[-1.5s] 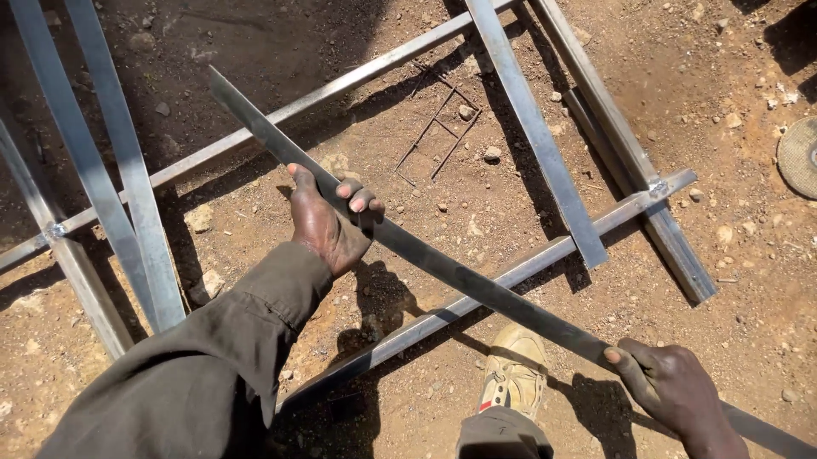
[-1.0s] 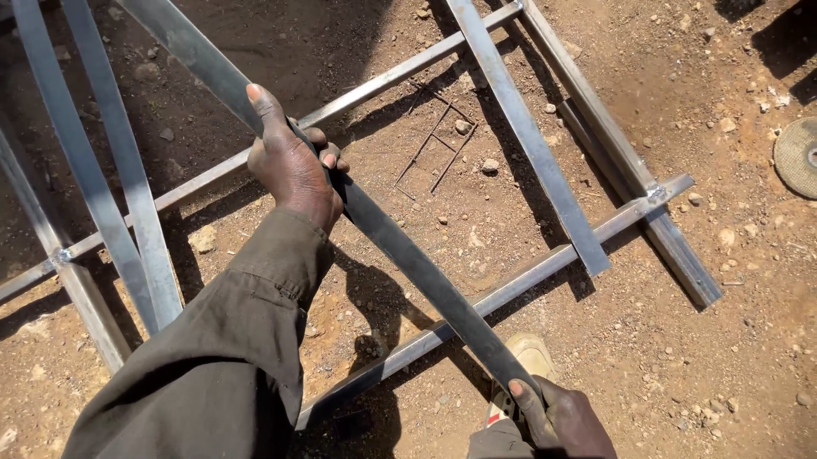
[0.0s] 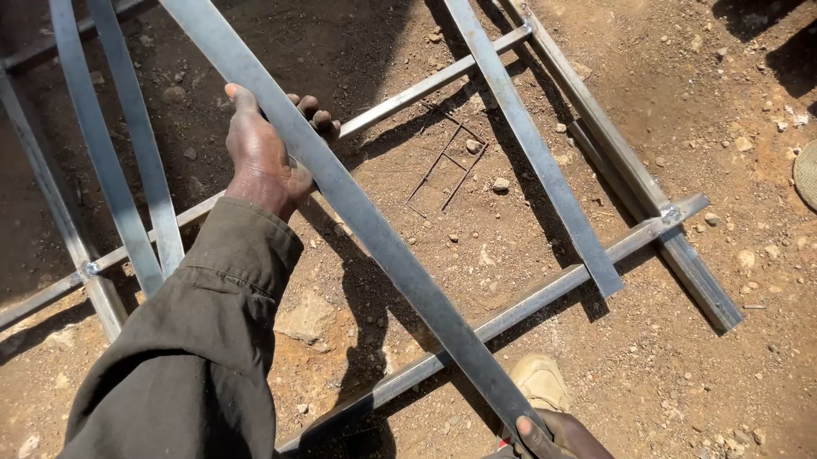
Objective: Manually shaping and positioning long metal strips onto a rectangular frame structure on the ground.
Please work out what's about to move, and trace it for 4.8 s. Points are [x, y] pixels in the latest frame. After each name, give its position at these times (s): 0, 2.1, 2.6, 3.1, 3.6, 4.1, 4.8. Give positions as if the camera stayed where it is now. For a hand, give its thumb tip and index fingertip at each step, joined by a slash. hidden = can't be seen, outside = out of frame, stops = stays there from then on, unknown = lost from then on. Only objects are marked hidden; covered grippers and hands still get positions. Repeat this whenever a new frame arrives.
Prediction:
long flat metal strip: [383, 242] [422, 225] [408, 248] [376, 309] [391, 262] [392, 278] [332, 258]
left hand: [228, 94]/[297, 105] [265, 53]/[341, 61] [202, 34]/[298, 49] [162, 41]/[213, 67] [196, 16]/[261, 42] [177, 53]/[257, 60] [87, 38]/[180, 45]

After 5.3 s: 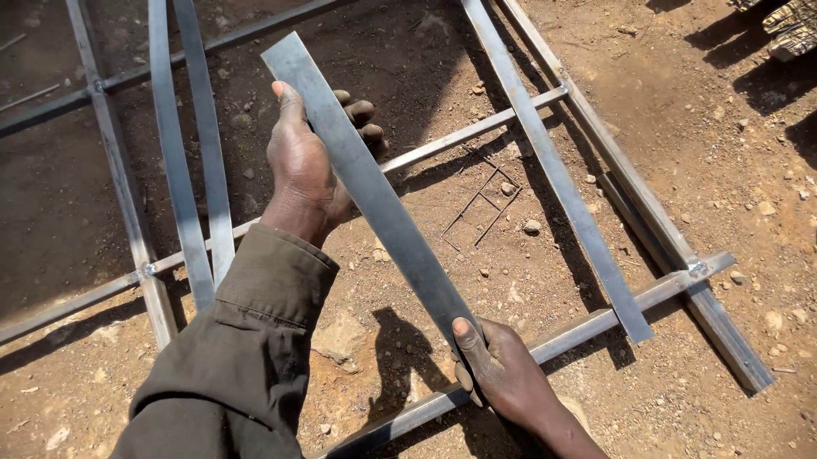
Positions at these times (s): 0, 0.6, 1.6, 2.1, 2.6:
long flat metal strip: [406, 245] [380, 270] [434, 268] [427, 285] [425, 289]
left hand: [278, 82]/[346, 99] [243, 103]/[290, 127] [347, 140]/[390, 170] [259, 98]/[312, 115] [354, 165]/[385, 191]
right hand: [460, 326]/[459, 359] [428, 332]/[442, 366] unknown

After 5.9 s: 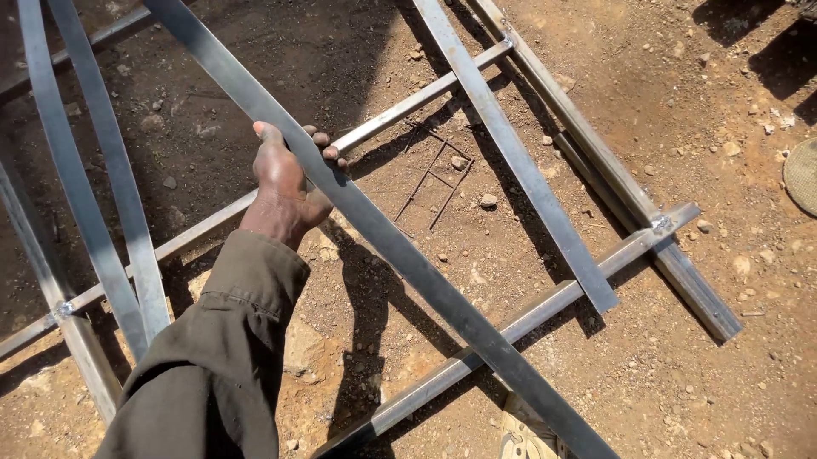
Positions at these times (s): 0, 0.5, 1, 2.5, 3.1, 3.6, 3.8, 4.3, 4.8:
long flat metal strip: [380, 232] [383, 203] [371, 239] [375, 206] [341, 250] [378, 251] [404, 249] [372, 289] [368, 255]
left hand: [251, 132]/[308, 133] [312, 123]/[383, 152] [290, 169]/[353, 190] [330, 180]/[393, 195] [244, 133]/[296, 162] [304, 197]/[374, 209] [346, 198]/[402, 223] [297, 199]/[331, 228] [334, 226]/[377, 255]

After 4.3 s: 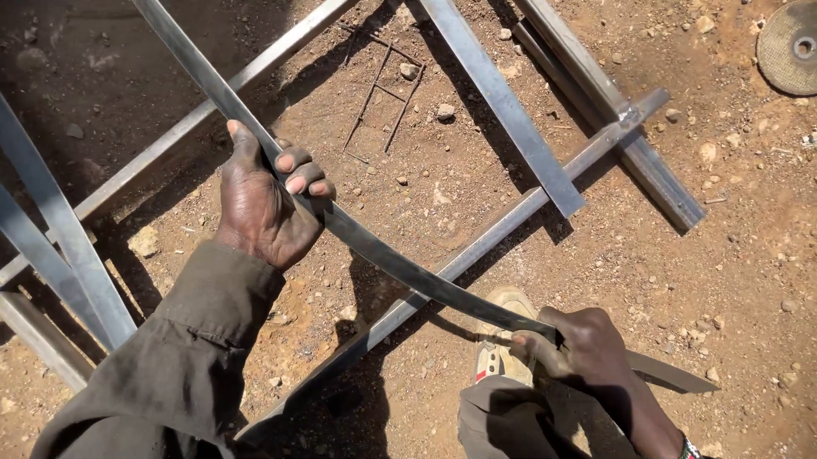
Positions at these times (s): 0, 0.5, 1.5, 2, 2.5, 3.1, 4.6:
long flat metal strip: [334, 219] [323, 183] [262, 119] [247, 76] [284, 103] [319, 148] [299, 162]
left hand: [224, 122]/[271, 153] [275, 151]/[331, 180] [267, 142]/[332, 156] [265, 105]/[307, 108] [333, 170]/[342, 172] [242, 95]/[293, 95] [219, 127]/[294, 136]
right hand: [523, 345]/[532, 318] [464, 335]/[480, 316] [508, 356]/[518, 344] unknown

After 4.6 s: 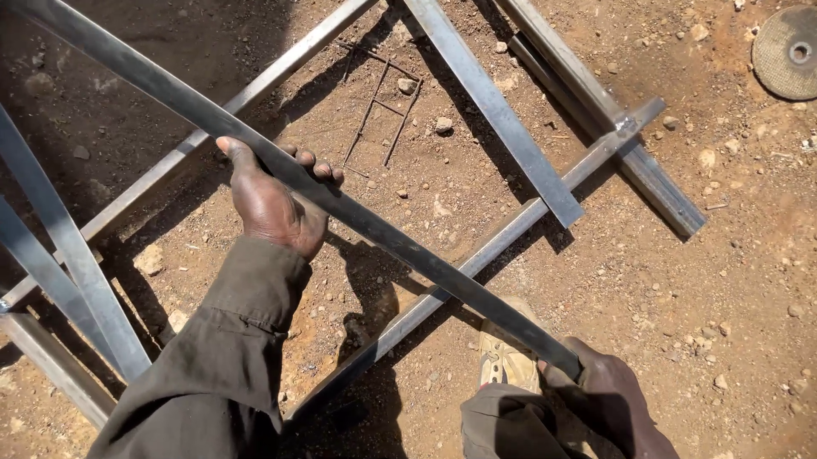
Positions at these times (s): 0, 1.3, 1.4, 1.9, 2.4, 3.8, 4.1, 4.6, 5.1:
long flat metal strip: [296, 176] [326, 164] [315, 158] [317, 151] [251, 106] [316, 177] [319, 174] [304, 163] [295, 164]
left hand: [217, 145]/[290, 151] [297, 153]/[361, 172] [312, 165]/[366, 174] [341, 192]/[391, 202] [321, 194]/[363, 200] [320, 202]/[378, 211] [334, 203]/[385, 208] [329, 181]/[352, 202] [242, 130]/[295, 130]
right hand: [546, 365]/[552, 364] [496, 336]/[522, 304] [482, 361]/[503, 323] [437, 321]/[458, 312] [434, 338]/[459, 310] [427, 294]/[453, 287] [418, 314]/[452, 286] [430, 324]/[432, 325] [431, 340]/[441, 315]

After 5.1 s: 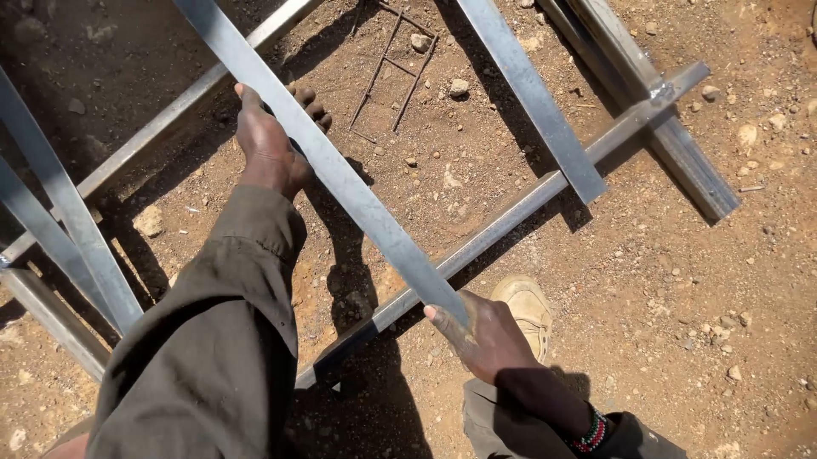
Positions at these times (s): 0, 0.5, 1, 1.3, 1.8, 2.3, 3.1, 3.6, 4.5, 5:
long flat metal strip: [296, 125] [296, 137] [290, 143] [292, 145] [295, 148] [322, 162] [325, 136] [329, 70] [308, 112] [239, 29]
left hand: [240, 86]/[298, 89] [233, 81]/[291, 94] [258, 138]/[318, 143] [278, 159]/[334, 159] [285, 167]/[327, 157] [359, 220]/[410, 228] [352, 195]/[416, 193] [385, 148]/[451, 144] [339, 154]/[383, 154] [350, 158]/[374, 160]
right hand: [434, 318]/[446, 293] [439, 318]/[447, 294] [421, 297]/[440, 307] [422, 308]/[438, 312] [430, 313]/[450, 313] [436, 293]/[455, 308] [486, 266]/[468, 280] [556, 164]/[519, 203] [475, 247]/[483, 264] [450, 281]/[487, 282]

